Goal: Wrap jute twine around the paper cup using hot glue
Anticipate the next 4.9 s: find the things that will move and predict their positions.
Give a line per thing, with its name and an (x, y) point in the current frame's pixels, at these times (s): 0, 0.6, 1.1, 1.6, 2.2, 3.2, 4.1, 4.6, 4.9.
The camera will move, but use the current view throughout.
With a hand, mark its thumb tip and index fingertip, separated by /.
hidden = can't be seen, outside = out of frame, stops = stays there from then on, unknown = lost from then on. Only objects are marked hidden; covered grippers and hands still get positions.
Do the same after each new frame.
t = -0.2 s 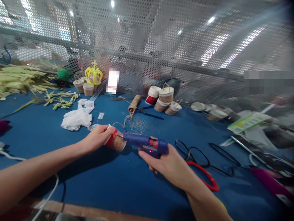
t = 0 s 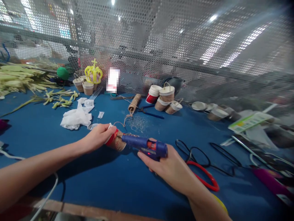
blue hot glue gun: (147, 146) (143, 152) (145, 152) (142, 156) (144, 154) (149, 149) (148, 151) (146, 154) (149, 149)
left hand: (130, 130)/(129, 140) (130, 129)/(130, 139) (130, 130)/(128, 140) (129, 128)/(128, 138) (129, 129)/(128, 140) (130, 131)/(131, 143) (130, 131)/(134, 142) stops
right hand: (150, 153)/(155, 156) (151, 155)/(156, 163) (152, 155)/(157, 162) (151, 159)/(155, 165) (152, 156)/(156, 164) (152, 154)/(160, 160) (152, 155)/(157, 160) (151, 158)/(156, 164) (152, 155)/(156, 159)

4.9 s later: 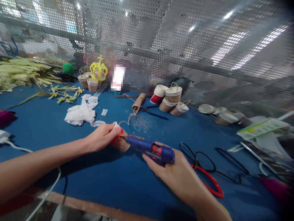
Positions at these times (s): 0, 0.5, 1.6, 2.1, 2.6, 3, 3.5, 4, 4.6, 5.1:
red and white paper cup wrapped in twine: (120, 139) (121, 140) (121, 140) (121, 141) (118, 133) (118, 132) (120, 135) (124, 141) (124, 146) (123, 144)
blue hot glue gun: (153, 149) (154, 145) (154, 148) (152, 145) (171, 122) (162, 122) (162, 124) (162, 129) stops
jute twine strand: (129, 121) (129, 121) (129, 121) (129, 121) (129, 121) (129, 121) (129, 121) (128, 118) (136, 132) (137, 135)
left hand: (134, 129)/(137, 140) (133, 130)/(129, 143) (133, 130)/(133, 141) (133, 131)/(128, 144) (130, 123)/(127, 134) (131, 123)/(130, 134) (132, 128)/(125, 140) (136, 141)/(132, 149) (137, 135)/(136, 141) (137, 134)/(136, 139)
right hand: (156, 155)/(159, 159) (157, 150)/(164, 158) (156, 153)/(163, 159) (156, 150)/(160, 154) (175, 129)/(177, 134) (173, 125)/(178, 133) (157, 124)/(154, 129) (133, 128)/(132, 128) (149, 126)/(150, 130) (151, 127)/(152, 134)

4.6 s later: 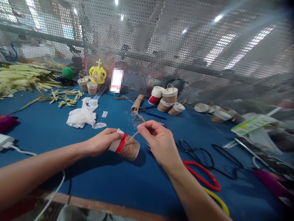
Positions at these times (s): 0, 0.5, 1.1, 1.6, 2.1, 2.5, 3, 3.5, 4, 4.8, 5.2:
red and white paper cup wrapped in twine: (126, 146) (125, 145) (128, 149) (130, 151) (130, 152) (131, 152) (130, 153) (123, 136) (127, 131) (129, 132) (127, 133)
jute twine strand: (137, 133) (139, 135) (137, 134) (136, 134) (135, 130) (135, 127) (135, 127) (131, 121) (132, 119) stops
left hand: (138, 136)/(138, 141) (138, 134)/(137, 139) (140, 139)/(138, 147) (141, 142)/(140, 149) (141, 146)/(140, 152) (140, 148)/(140, 155) (140, 149)/(140, 156) (134, 128)/(135, 132) (137, 138)/(139, 131) (136, 137)/(140, 134) (135, 138)/(139, 137)
right hand: (149, 126)/(150, 130) (151, 128)/(153, 134) (149, 127)/(150, 132) (146, 128)/(147, 133) (143, 131)/(146, 137) (142, 132)/(145, 138) (140, 134)/(143, 140) (147, 129)/(144, 128) (141, 138)/(143, 125) (146, 130)/(145, 131) (144, 133)/(143, 132)

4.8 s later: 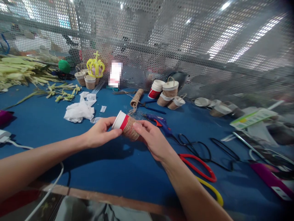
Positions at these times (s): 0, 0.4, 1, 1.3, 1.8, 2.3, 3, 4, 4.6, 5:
red and white paper cup wrapped in twine: (127, 126) (126, 128) (121, 131) (119, 132) (128, 149) (129, 189) (123, 141) (123, 133) (119, 132) (119, 132)
blue hot glue gun: (160, 122) (160, 122) (160, 122) (160, 122) (160, 122) (160, 122) (160, 122) (170, 118) (151, 141) (150, 144)
jute twine strand: (132, 112) (132, 112) (132, 112) (132, 112) (127, 122) (132, 128) (122, 116) (129, 114) stops
left hand: (134, 131)/(139, 128) (134, 132)/(137, 132) (134, 119)/(136, 125) (135, 124)/(133, 129) (141, 147)/(136, 151) (142, 194)/(136, 200) (137, 133)/(135, 142) (134, 126)/(132, 138) (133, 122)/(134, 132) (133, 123)/(135, 132)
right hand: (145, 124)/(143, 125) (142, 127)/(142, 127) (136, 141)/(140, 125) (135, 143)/(135, 130) (144, 129)/(134, 128) (141, 126)/(137, 123) (135, 114)/(136, 121) (169, 128)/(169, 130) (153, 148)/(159, 154) (152, 148)/(159, 154)

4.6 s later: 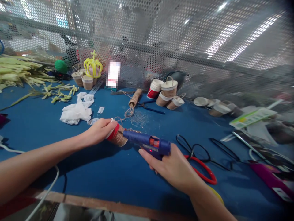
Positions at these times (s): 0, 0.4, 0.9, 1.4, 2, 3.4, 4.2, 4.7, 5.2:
blue hot glue gun: (149, 144) (148, 147) (147, 147) (145, 148) (146, 147) (149, 148) (153, 143) (152, 145) (145, 151)
left hand: (131, 124)/(132, 133) (131, 124)/(133, 133) (131, 123)/(132, 133) (131, 123)/(133, 133) (131, 123)/(133, 133) (131, 127)/(136, 136) (131, 129)/(131, 140) (130, 129)/(132, 140) (132, 125)/(140, 136)
right hand: (151, 150)/(157, 157) (150, 151)/(157, 156) (150, 151)/(156, 156) (150, 153)/(156, 158) (150, 152)/(156, 157) (151, 153)/(158, 159) (154, 151)/(164, 164) (153, 151)/(163, 162) (150, 156)/(152, 159)

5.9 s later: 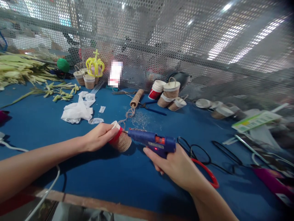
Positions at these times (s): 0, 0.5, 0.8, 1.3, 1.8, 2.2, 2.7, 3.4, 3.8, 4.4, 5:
red and white paper cup wrapped in twine: (120, 138) (119, 137) (120, 135) (121, 138) (120, 139) (120, 139) (120, 139) (120, 136) (120, 138) (118, 131) (119, 131)
blue hot glue gun: (154, 142) (151, 148) (148, 151) (155, 140) (154, 139) (154, 138) (153, 140) (146, 152) (153, 140) (167, 123) (158, 120)
left hand: (131, 129)/(133, 140) (134, 125)/(138, 137) (134, 124)/(140, 139) (132, 128)/(132, 139) (130, 131)/(131, 141) (130, 131)/(130, 142) (130, 131)/(132, 141) (132, 126)/(137, 139) (131, 129)/(129, 140) (127, 122)/(124, 134) (128, 125)/(123, 137)
right hand: (155, 149)/(162, 159) (153, 153)/(160, 160) (151, 156)/(157, 161) (155, 148)/(163, 157) (157, 146)/(166, 160) (157, 147)/(166, 162) (155, 149)/(166, 164) (150, 158)/(154, 161) (155, 148)/(164, 160) (169, 131)/(168, 133) (170, 121)/(173, 130)

